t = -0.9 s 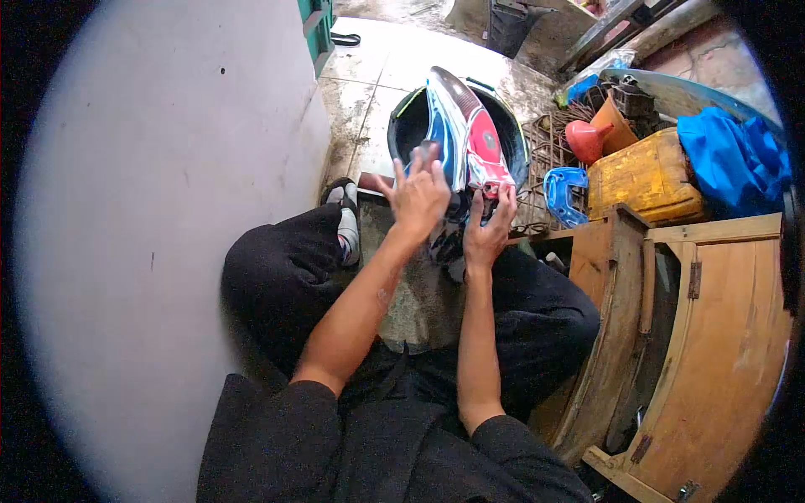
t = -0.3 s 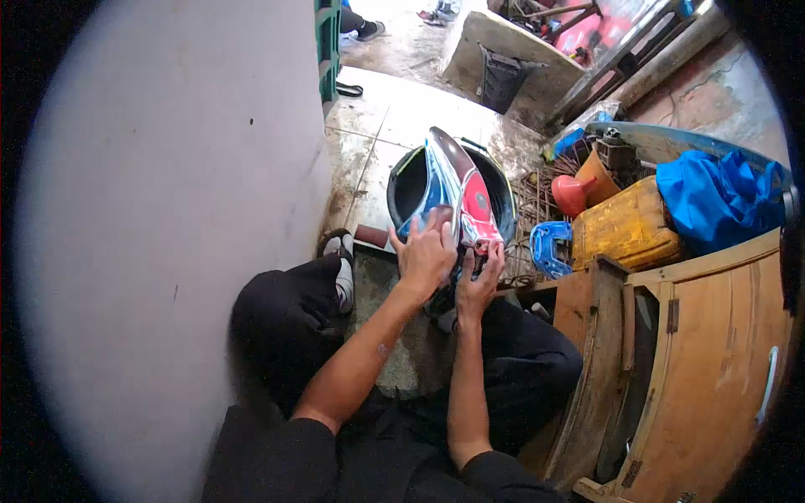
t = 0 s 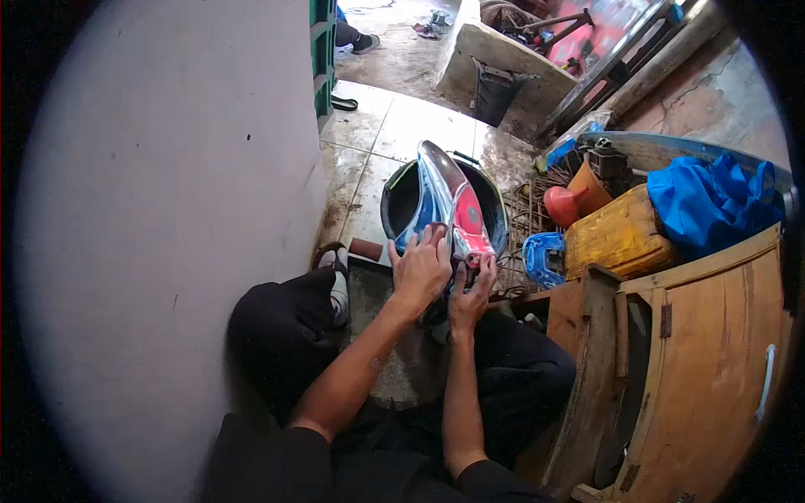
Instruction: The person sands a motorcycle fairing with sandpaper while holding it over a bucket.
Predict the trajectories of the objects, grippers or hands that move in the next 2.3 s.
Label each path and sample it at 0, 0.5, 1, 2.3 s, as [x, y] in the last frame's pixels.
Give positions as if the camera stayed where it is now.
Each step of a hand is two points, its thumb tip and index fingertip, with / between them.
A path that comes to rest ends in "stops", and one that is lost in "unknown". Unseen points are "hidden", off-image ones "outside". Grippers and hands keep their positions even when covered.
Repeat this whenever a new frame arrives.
small piece of brown sandpaper: [435, 233] [414, 236] [426, 236] [433, 237]
left hand: [439, 242]/[432, 229] [425, 241]/[413, 241] [433, 245]/[424, 238] [442, 249]/[434, 243]

